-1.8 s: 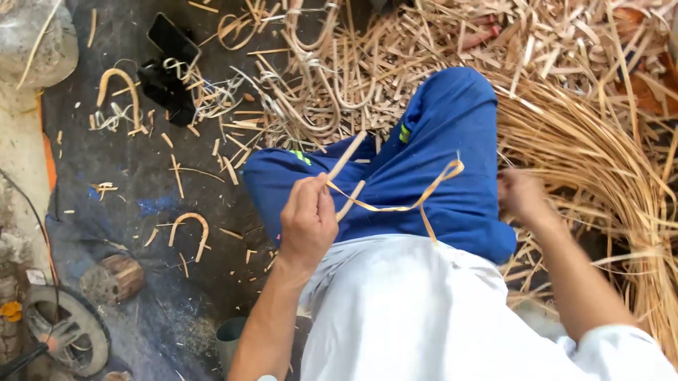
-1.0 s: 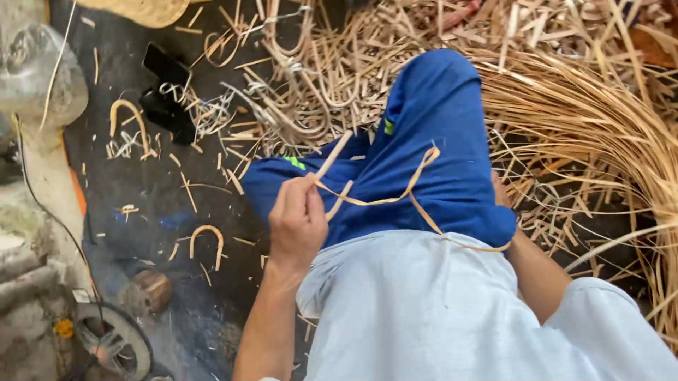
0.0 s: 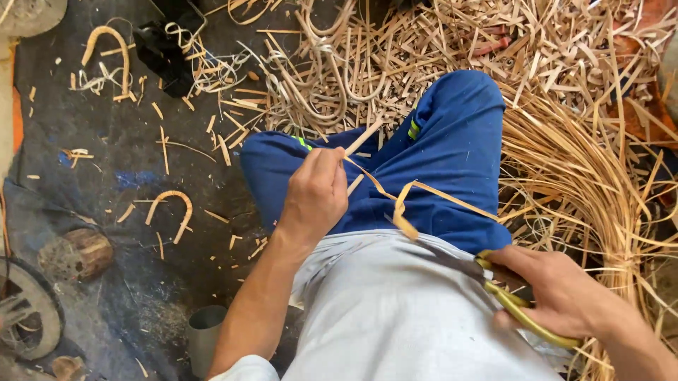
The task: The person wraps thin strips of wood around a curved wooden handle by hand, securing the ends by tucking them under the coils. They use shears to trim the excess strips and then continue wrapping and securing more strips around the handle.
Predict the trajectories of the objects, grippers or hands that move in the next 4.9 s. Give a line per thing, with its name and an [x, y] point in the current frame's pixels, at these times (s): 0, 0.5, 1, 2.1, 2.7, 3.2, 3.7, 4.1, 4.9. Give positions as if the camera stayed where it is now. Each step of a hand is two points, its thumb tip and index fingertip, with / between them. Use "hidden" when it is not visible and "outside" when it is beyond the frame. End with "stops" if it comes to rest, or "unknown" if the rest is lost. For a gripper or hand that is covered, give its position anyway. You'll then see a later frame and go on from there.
U-shaped wrapped wooden handle: [350, 155] [355, 156] [313, 234] [371, 253] [374, 239] [377, 239] stops
shears with yellow-green handles: [487, 280] [440, 220] [515, 113] [516, 89] stops
long thin wood strip: [403, 206] [442, 140] [484, 124] [513, 110] stops
left hand: [340, 164]/[342, 152] [342, 172]/[340, 170] [320, 177]/[324, 173] [388, 199]/[393, 197] [393, 193]/[400, 189] [396, 193]/[404, 193] [397, 196]/[406, 194] stops
right hand: [485, 319]/[483, 253] [427, 265]/[459, 220] [506, 137]/[529, 148] [407, 185]/[405, 187] [439, 157]/[435, 153] [422, 182]/[418, 184] [418, 190]/[419, 188] [427, 188]/[416, 187] [422, 195]/[421, 197]

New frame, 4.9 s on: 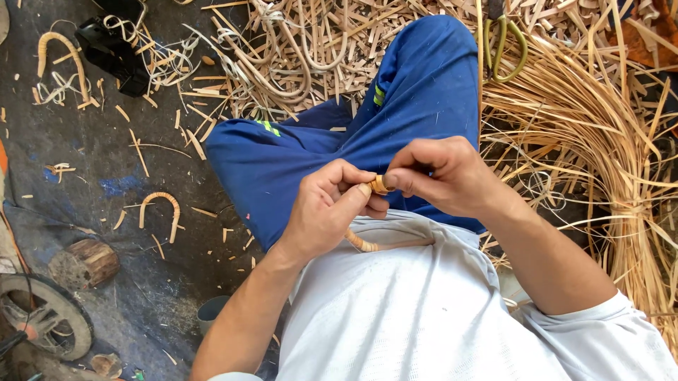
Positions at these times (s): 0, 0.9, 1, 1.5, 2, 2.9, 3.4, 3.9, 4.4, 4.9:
U-shaped wrapped wooden handle: [351, 235] [349, 235] [349, 235] [345, 234] [343, 235] [346, 235] [357, 244] [373, 244] [379, 193] [345, 186]
left hand: [367, 185]/[375, 181] [369, 193]/[380, 189] [369, 193]/[379, 189] [364, 192]/[373, 190] [362, 194]/[370, 192] [365, 193]/[373, 192] [367, 197]/[372, 193] [381, 199]/[377, 191] [378, 200]/[372, 190] [408, 222]/[408, 209]
right hand: [392, 175]/[393, 177] [398, 201]/[394, 188] [393, 201]/[392, 188] [391, 192]/[386, 189] [388, 201]/[381, 192] [387, 202]/[387, 193] [387, 176]/[389, 185] [400, 190]/[398, 186] [395, 203]/[397, 198] [426, 226]/[425, 229]

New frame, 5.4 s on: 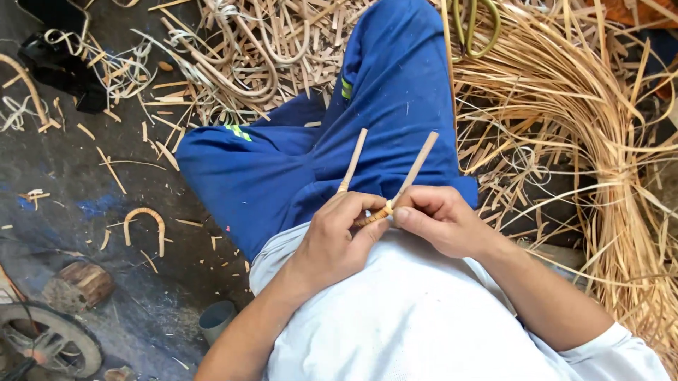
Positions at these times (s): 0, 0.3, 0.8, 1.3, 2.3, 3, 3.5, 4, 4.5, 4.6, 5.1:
U-shaped wrapped wooden handle: [362, 221] [380, 205] [317, 223] [315, 220] [314, 198] [312, 214] [345, 265] [327, 269] [348, 245] [349, 248] [333, 222]
left hand: [383, 221]/[379, 203] [383, 210]/[382, 200] [303, 188]/[311, 178] [298, 193]/[301, 179] [304, 201]/[304, 193] [275, 254]/[273, 235] [310, 276]/[318, 268] [310, 279]/[322, 271] [307, 281]/[321, 271] [309, 273]/[323, 263] [321, 274]/[316, 272]
right hand: [400, 213]/[399, 225] [398, 213]/[395, 222] [329, 189]/[325, 184] [315, 177]/[316, 175] [320, 189]/[304, 181] [314, 229]/[319, 236] [332, 265]/[338, 267] [338, 278]/[344, 268] [370, 257]/[390, 258] [366, 257]/[380, 250] [339, 276]/[357, 265]

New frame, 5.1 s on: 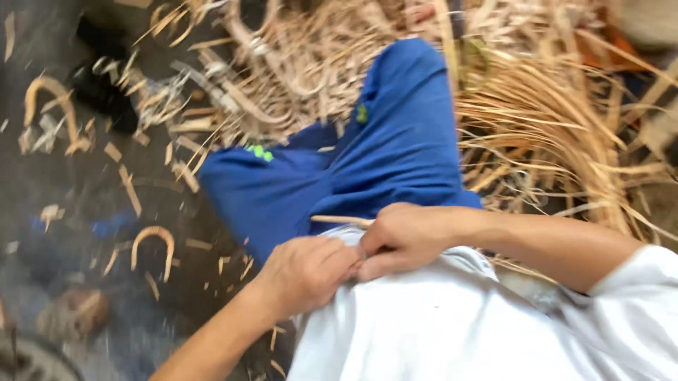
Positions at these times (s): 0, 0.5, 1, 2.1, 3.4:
U-shaped wrapped wooden handle: [362, 223] [374, 217] [394, 221] [378, 249] [345, 194]
left hand: [351, 272]/[346, 269] [363, 262]/[346, 256] [358, 196]/[347, 183] [343, 314]/[328, 308] [353, 204]/[337, 184]
right hand: [367, 276]/[383, 267] [375, 262]/[397, 255] [381, 189]/[371, 203] [385, 334]/[402, 314] [358, 215]/[361, 210]

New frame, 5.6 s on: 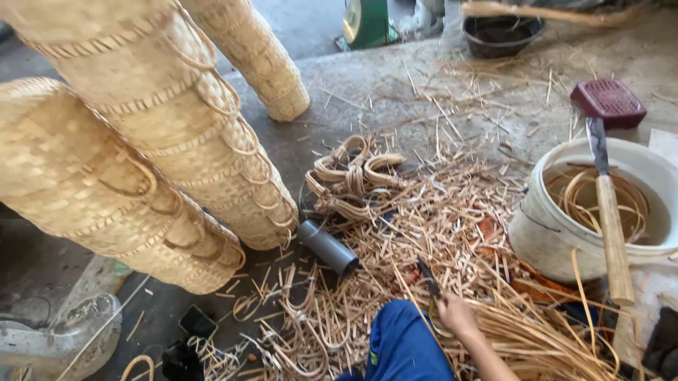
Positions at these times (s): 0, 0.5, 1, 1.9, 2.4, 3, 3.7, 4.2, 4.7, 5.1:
U-shaped wrapped wooden handle: hidden hidden hidden [288, 355] [297, 366] outside outside stops
shears with yellow-green handles: [433, 288] [440, 297] [451, 299] outside [365, 380] [448, 245] [456, 243] stops
long thin wood strip: [415, 305] [415, 305] [415, 305] [415, 305] [415, 305] [415, 305] outside [271, 324] outside [315, 376]
right hand: [433, 297]/[437, 295] [442, 308]/[449, 303] [439, 329]/[457, 311] outside/[354, 376] outside/[371, 370] [430, 284]/[439, 281] outside [481, 298]/[479, 292] outside [408, 346]/[413, 341]

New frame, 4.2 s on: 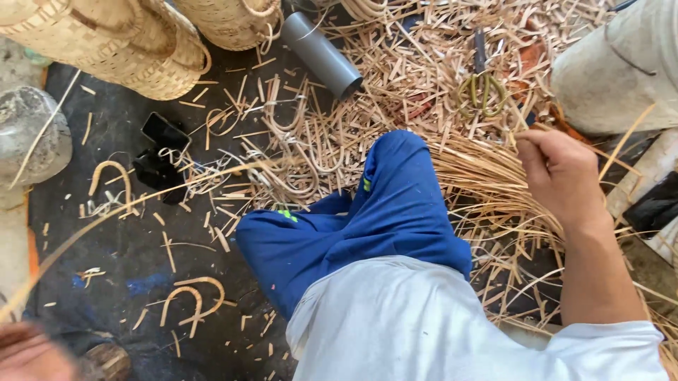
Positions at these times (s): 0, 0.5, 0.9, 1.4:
long thin wood strip: [249, 167] [279, 255] [304, 216] [310, 212]
left hand: outside [217, 270]/[214, 263] [183, 247]/[181, 245] [171, 235]/[179, 240]
right hand: [517, 145]/[516, 138] [336, 248]/[333, 237] [409, 192]/[414, 187] [459, 177]/[460, 172]

